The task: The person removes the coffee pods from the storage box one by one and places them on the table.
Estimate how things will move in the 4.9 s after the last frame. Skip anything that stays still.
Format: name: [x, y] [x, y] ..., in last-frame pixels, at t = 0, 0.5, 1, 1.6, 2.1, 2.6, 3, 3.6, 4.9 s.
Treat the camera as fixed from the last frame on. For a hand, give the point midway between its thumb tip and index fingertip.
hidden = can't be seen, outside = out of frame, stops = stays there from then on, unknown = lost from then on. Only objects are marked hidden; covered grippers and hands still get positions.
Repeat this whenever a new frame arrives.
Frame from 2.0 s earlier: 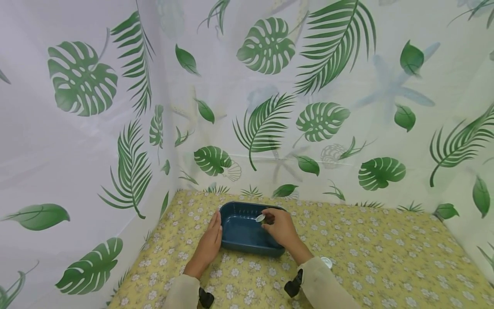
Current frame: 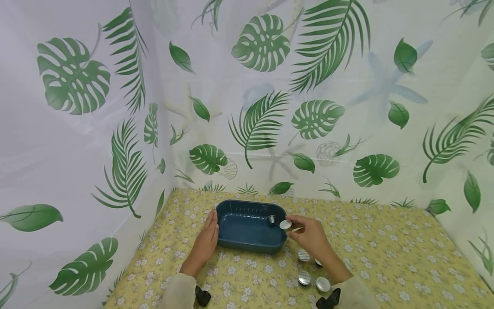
dark coffee pod with silver foil lid: [286, 225] [295, 229] [306, 234] [317, 241] [326, 247] [334, 254] [336, 258] [334, 263] [333, 262]
right hand: [290, 219] [299, 223] [309, 227] [317, 234] [325, 239] [332, 245] [335, 249] [337, 254] [330, 254]

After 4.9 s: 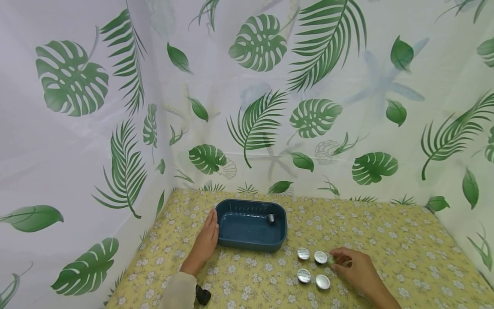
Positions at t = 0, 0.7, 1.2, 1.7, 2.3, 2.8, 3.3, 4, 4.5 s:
right hand: [330, 252] [337, 256] [338, 258] [339, 256] [346, 248] [336, 238] [323, 232] [310, 227] [304, 223]

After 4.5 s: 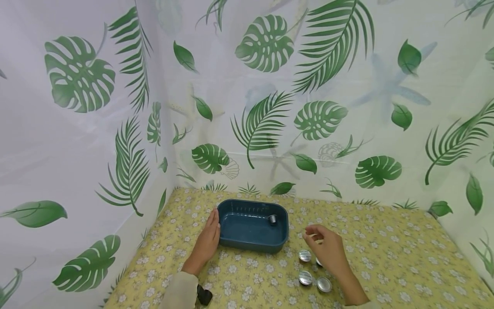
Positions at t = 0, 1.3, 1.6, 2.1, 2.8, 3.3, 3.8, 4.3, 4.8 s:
right hand: [306, 225] [287, 219] [285, 217] [280, 214] [275, 212] [274, 212] stops

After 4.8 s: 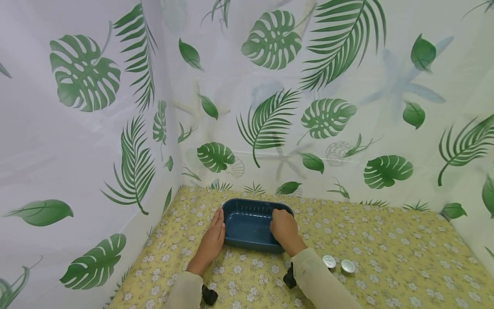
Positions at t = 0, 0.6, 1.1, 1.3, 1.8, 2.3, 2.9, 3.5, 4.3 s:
dark coffee pod with silver foil lid: hidden hidden hidden hidden [269, 219] [268, 217] [269, 218] [273, 220] [282, 226]

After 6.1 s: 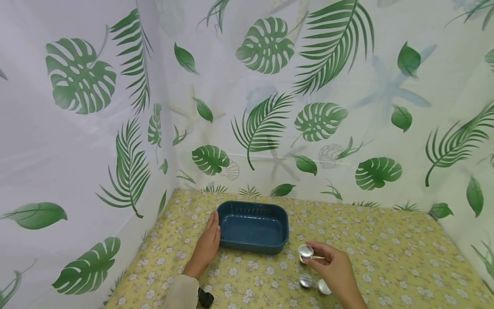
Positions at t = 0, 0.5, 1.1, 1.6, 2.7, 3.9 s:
dark coffee pod with silver foil lid: [306, 251] [319, 263] [337, 274] [347, 283] [345, 292] [344, 292]
right hand: [306, 241] [319, 251] [336, 262] [344, 269] [341, 279] [340, 280]

